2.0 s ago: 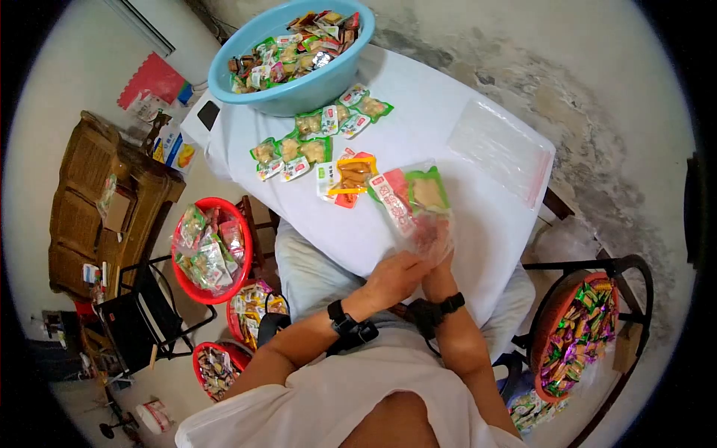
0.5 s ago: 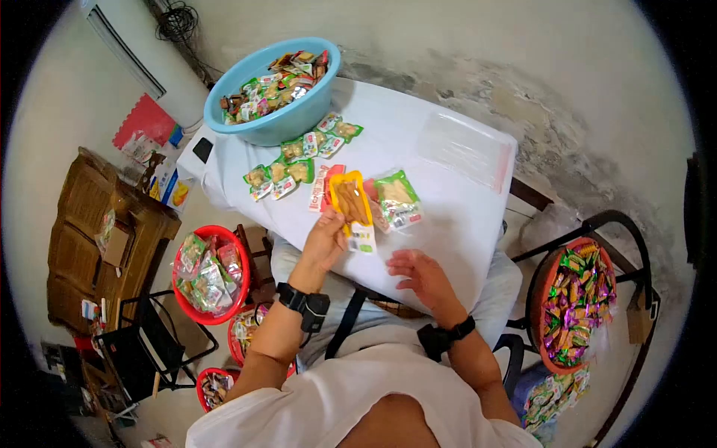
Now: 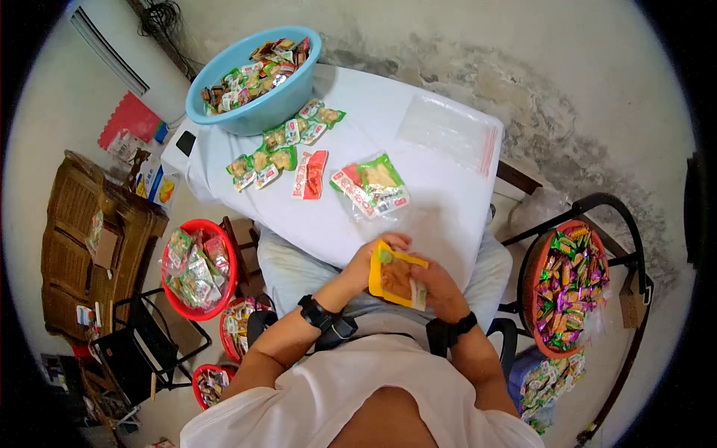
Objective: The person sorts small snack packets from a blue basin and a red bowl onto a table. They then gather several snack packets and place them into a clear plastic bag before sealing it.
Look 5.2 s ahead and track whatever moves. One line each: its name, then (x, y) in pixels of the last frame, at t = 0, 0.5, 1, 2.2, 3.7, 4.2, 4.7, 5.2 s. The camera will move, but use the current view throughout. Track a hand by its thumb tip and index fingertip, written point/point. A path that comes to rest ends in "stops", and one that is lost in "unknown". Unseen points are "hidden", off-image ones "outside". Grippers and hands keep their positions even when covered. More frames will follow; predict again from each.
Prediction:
clear plastic bag with snacks: (372, 193) (372, 194) (362, 190) (366, 188) (380, 223) (384, 223) (380, 221) (378, 225)
yellow snack packet: (398, 277) (412, 250) (365, 201) (351, 185) hidden hidden hidden hidden
red and white snack packet: (354, 190) (354, 190) (329, 174) hidden (378, 219) (382, 221) (377, 219) (374, 224)
left hand: (396, 260)/(403, 252) (377, 236)/(380, 225) (377, 237)/(381, 229) (360, 235)/(369, 218) (381, 204)/(379, 186) (364, 199)/(359, 192) (349, 193)/(344, 186) (327, 193)/(329, 190)
right hand: (410, 262)/(398, 255) (422, 245)/(420, 238) (381, 204)/(380, 196) (416, 220)/(409, 208) (424, 204)/(423, 202) (430, 205)/(428, 202) stops

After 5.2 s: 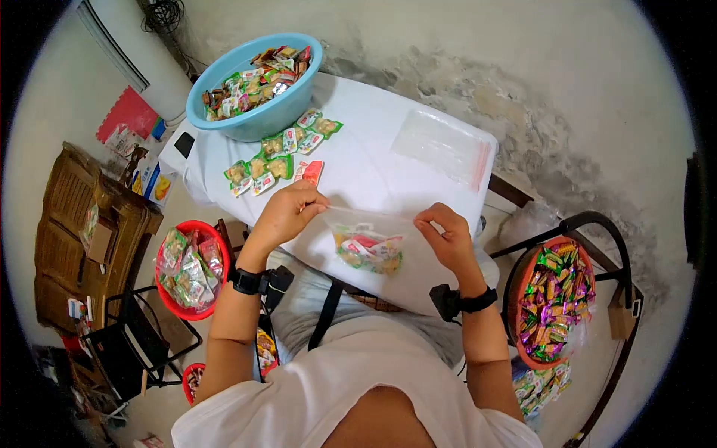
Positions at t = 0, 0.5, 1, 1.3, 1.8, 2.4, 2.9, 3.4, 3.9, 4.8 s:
clear plastic bag with snacks: (369, 241) (374, 248) (369, 244) (364, 243) (360, 243) (363, 259) (236, 233) (198, 272) (200, 274) (142, 294)
left hand: (322, 207)/(324, 204) (401, 220)/(397, 215) (370, 215)/(367, 212) (345, 217)/(344, 213) (324, 212)/(327, 209) (370, 236)/(366, 233) (225, 209)/(235, 210) (173, 291)/(180, 291) (179, 293)/(182, 293) (120, 280)/(125, 281)
right hand: (419, 221)/(420, 219) (417, 219)/(418, 217) (409, 219)/(412, 218) (408, 222)/(412, 222) (407, 224)/(411, 224) (413, 222)/(414, 220) (384, 228)/(384, 229) (357, 243)/(357, 243) (342, 241)/(346, 242) (356, 243)/(357, 245)

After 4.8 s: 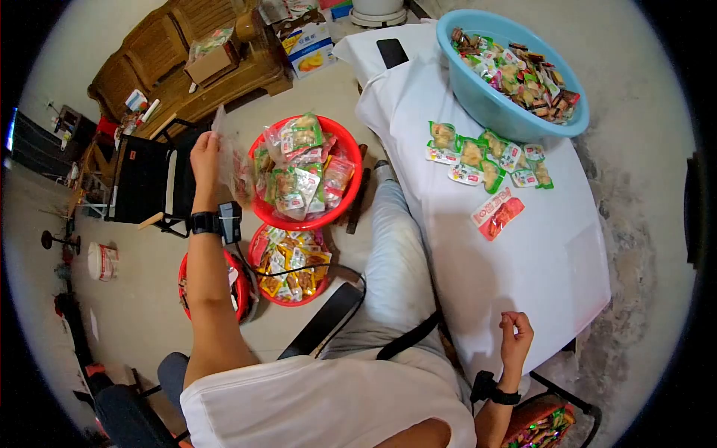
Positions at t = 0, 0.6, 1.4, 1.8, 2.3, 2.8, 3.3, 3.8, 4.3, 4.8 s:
clear plastic bag with snacks: (233, 165) (270, 163) (289, 173) (288, 174) (286, 172) (283, 163) (278, 163) (286, 159) stops
left hand: (217, 130)/(222, 134) (282, 145)/(282, 148) (256, 185)/(261, 187) (264, 192)/(261, 190) (263, 192)/(260, 190) (310, 160)/(293, 140) (293, 158)/(275, 147) (319, 149)/(311, 118) (314, 146)/(302, 123) (447, 191)/(462, 167)
right hand: (506, 314)/(503, 315) (500, 313)/(498, 315) (492, 310)/(491, 310) (491, 308)/(489, 311) (494, 312)/(493, 315) (492, 311)/(491, 312) (495, 310)/(492, 311) (495, 307)/(494, 307) (492, 305)/(494, 304) (509, 310)/(514, 303)

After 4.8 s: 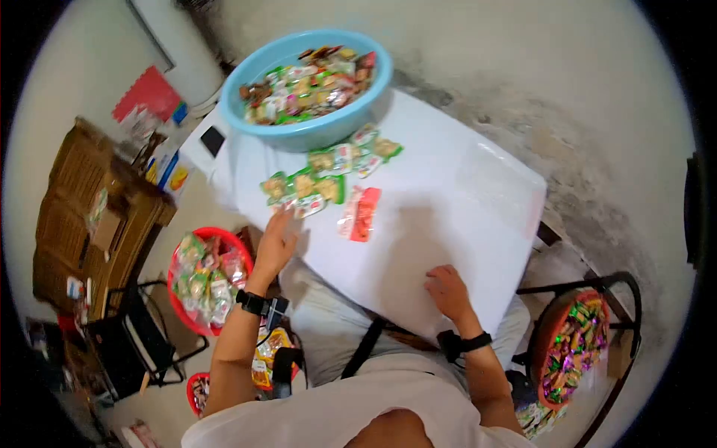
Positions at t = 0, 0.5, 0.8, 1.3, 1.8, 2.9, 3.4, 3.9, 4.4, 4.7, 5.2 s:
empty clear plastic bag: hidden (512, 188) (512, 188) (510, 185) (509, 189) (445, 227) (477, 214) (452, 227) (443, 234) (448, 234) (441, 241)
left hand: (293, 234)/(291, 208) (422, 255)/(424, 235) (423, 258)/(424, 239) (422, 256)/(424, 239) (423, 256)/(426, 239) (429, 230)/(440, 228) (465, 249)/(468, 213) (425, 256)/(425, 252) (347, 232)/(338, 213) (307, 214)/(290, 190) (289, 189)/(284, 173)
right hand: (426, 282)/(428, 272) (520, 232)/(526, 220) (519, 232)/(519, 231) (528, 220)/(528, 218) (517, 223)/(518, 223) (472, 272)/(477, 253) (487, 261)/(491, 257) (445, 260)/(448, 259) (456, 259)/(458, 257) (442, 267)/(443, 263) (435, 270)/(436, 268)

